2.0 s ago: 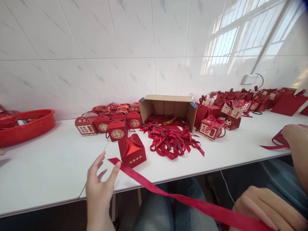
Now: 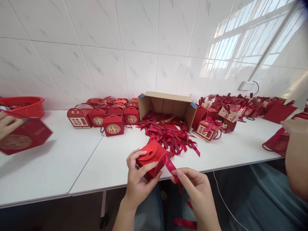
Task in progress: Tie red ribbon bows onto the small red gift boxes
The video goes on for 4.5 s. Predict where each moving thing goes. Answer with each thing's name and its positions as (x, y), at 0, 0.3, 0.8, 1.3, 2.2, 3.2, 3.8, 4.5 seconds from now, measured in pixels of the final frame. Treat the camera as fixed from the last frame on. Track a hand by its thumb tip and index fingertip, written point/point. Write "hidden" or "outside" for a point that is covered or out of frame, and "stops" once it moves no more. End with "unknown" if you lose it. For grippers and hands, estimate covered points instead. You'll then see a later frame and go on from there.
small red gift box with gold lettering: (153, 159) (153, 160) (155, 161) (156, 161) (162, 164) (161, 167) (160, 165) (158, 168)
red satin ribbon: (179, 183) (180, 185) (173, 173) (178, 171) (185, 198) (168, 204) (172, 199) (168, 202)
left hand: (157, 168)/(157, 163) (157, 170)/(157, 165) (159, 171)/(161, 168) (159, 172)/(161, 169) (165, 176)/(171, 177) (164, 182)/(170, 183) (167, 181)/(171, 180) (160, 179)/(171, 180)
right hand: (176, 171)/(172, 175) (176, 173)/(172, 174) (175, 173)/(169, 164) (179, 169)/(175, 163) (180, 167)/(181, 159) (173, 178)/(175, 181) (171, 181)/(173, 185) (173, 179)/(173, 183)

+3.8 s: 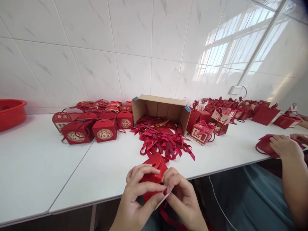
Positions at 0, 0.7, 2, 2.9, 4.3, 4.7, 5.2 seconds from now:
small red gift box with gold lettering: (154, 175) (152, 178) (150, 170) (146, 177) (152, 171) (153, 171) (154, 174)
red satin ribbon: (166, 215) (162, 219) (159, 184) (153, 146) (164, 167) (166, 169) (168, 171)
left hand: (161, 193)/(166, 192) (154, 192)/(165, 193) (138, 128)/(139, 130) (138, 96)/(132, 96) (140, 143)/(137, 137) (140, 144)/(136, 138) (141, 147)/(137, 137)
right hand: (166, 193)/(167, 198) (167, 191)/(167, 195) (159, 159)/(160, 157) (150, 107)/(149, 115) (149, 142)/(151, 149) (151, 143)/(157, 151) (147, 147)/(152, 154)

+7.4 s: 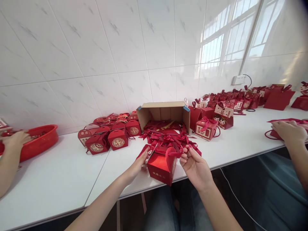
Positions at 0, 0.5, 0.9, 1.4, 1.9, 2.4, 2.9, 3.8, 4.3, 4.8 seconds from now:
red satin ribbon: (168, 152) (167, 150) (168, 154) (167, 156) (158, 149) (155, 145) (155, 144) (155, 128) (162, 127) (162, 154)
left hand: (148, 151)/(150, 153) (146, 143)/(146, 142) (142, 152)/(140, 153) (141, 151)/(138, 153) (133, 116)/(135, 118) (149, 105)/(152, 112) (150, 101)/(157, 105) (152, 120)/(153, 114) (152, 121)/(151, 110) (124, 161)/(131, 153)
right hand: (189, 147)/(188, 147) (193, 149)/(192, 148) (196, 157)/(197, 163) (199, 159)/(199, 162) (189, 120)/(189, 119) (170, 104)/(168, 107) (168, 102)/(167, 107) (165, 121)/(161, 124) (167, 122)/(160, 122) (209, 159)/(206, 161)

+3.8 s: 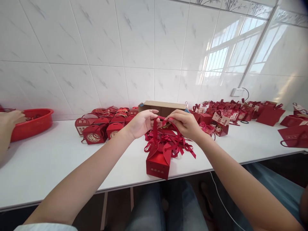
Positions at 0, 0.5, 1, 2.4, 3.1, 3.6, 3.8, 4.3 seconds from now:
small red gift box with gold lettering: (158, 162) (158, 162) (158, 162) (158, 162) (158, 162) (158, 162) (158, 162) (203, 144)
red satin ribbon: (159, 125) (165, 125) (159, 152) (161, 146) (161, 148) (159, 147) (158, 148) (213, 137)
left hand: (157, 117)/(158, 112) (157, 118)/(156, 107) (122, 154)/(128, 148) (155, 142)/(159, 148) (158, 150)/(159, 152) (145, 146)/(149, 148) (137, 144)/(140, 135) (138, 150)/(139, 147)
right hand: (170, 119)/(165, 122) (172, 121)/(165, 120) (203, 162)/(200, 163) (173, 143)/(173, 150) (163, 152)/(167, 153) (173, 154)/(177, 154) (173, 168)/(171, 142) (206, 151)/(224, 141)

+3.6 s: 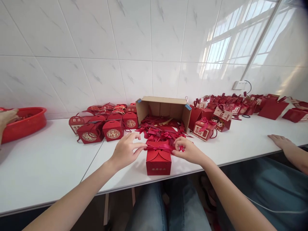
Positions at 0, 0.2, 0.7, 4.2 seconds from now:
small red gift box with gold lettering: (159, 161) (159, 161) (206, 143) (228, 135)
red satin ribbon: (159, 146) (158, 147) (217, 135) (228, 127)
small red gift box with cord handle: (113, 130) (113, 130) (113, 130) (122, 130)
left hand: (143, 146)/(147, 147) (135, 143)/(138, 134) (137, 149)/(138, 145) (126, 133)/(116, 123)
right hand: (174, 153)/(178, 153) (174, 169)/(172, 140) (209, 150)/(228, 138) (161, 165)/(160, 163)

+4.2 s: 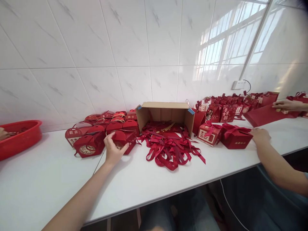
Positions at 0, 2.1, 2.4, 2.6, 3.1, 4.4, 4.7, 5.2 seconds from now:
small red gift box with cord handle: (123, 141) (144, 154) (144, 154) (142, 154) (155, 161) (175, 176) (178, 177) (180, 179)
red satin ribbon: hidden (216, 197) (238, 182) (231, 190) (201, 194) (208, 221) (207, 222) (211, 217)
right hand: (172, 185)/(170, 181) (245, 164)/(240, 163) (247, 165)/(242, 165) (233, 166)/(229, 172) (202, 185)/(203, 204) (200, 181)/(207, 198) (198, 183)/(210, 198) (200, 186)/(214, 199)

